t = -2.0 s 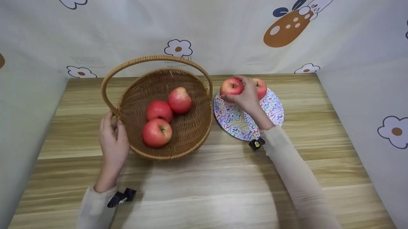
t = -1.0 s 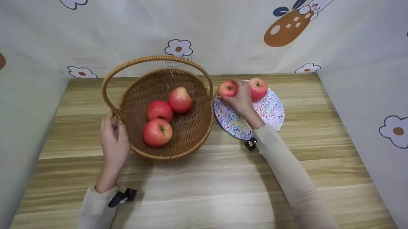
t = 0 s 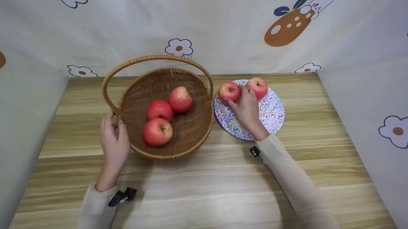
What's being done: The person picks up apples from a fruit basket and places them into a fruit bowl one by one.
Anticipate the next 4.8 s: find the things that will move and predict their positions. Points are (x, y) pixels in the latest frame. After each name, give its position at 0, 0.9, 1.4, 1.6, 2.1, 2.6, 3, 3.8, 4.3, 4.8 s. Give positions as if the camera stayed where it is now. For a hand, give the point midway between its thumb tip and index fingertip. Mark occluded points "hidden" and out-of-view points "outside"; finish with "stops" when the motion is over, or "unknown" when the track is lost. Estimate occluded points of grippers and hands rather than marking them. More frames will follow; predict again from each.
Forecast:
right hand: (230, 95) (232, 93) (227, 93) (221, 98) (203, 106) (186, 113) (175, 120) (162, 125) (161, 130) (159, 130)

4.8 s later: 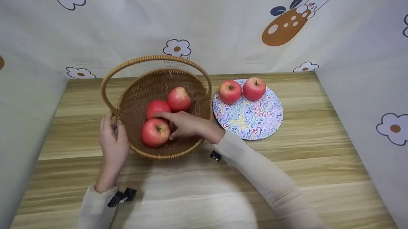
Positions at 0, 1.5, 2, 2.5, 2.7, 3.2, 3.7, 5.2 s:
red-yellow apple: (156, 132) (153, 136) (155, 135) (158, 132) (158, 131) (160, 129) (164, 125) (180, 127)
right hand: (159, 130) (149, 135) (151, 135) (153, 134) (154, 133) (156, 129) (160, 127) (177, 128)

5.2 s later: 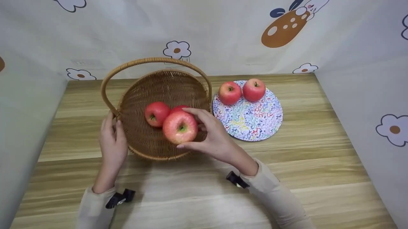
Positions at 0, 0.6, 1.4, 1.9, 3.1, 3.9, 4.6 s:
red-yellow apple: (180, 128) (187, 128) (198, 125) (207, 122) (226, 111) (239, 104) (252, 96)
right hand: (177, 130) (184, 129) (197, 127) (206, 124) (225, 114) (238, 104) (250, 99)

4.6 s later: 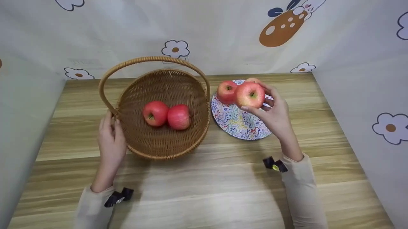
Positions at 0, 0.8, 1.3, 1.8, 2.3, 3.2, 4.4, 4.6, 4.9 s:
red-yellow apple: (250, 95) (263, 92) (269, 91) (272, 93) (274, 96) (273, 101) stops
right hand: (248, 97) (262, 93) (268, 92) (272, 93) (274, 96) (274, 100) (275, 98) (276, 96) (278, 94)

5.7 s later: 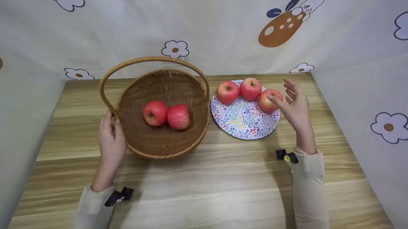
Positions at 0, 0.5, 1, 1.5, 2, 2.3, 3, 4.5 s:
right hand: (275, 89) (268, 91) (257, 92) (245, 97) (229, 103) (217, 107) (193, 108) (171, 107)

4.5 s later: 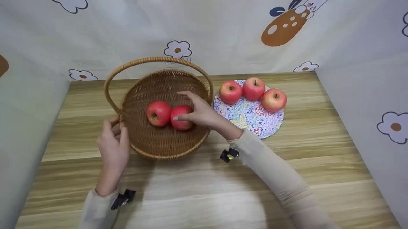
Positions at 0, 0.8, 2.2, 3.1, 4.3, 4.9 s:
red apple: (182, 118) (181, 118) (179, 123) (176, 120) (181, 117) (190, 117)
right hand: (174, 107) (175, 114) (172, 123) (170, 120) (175, 117) (184, 118)

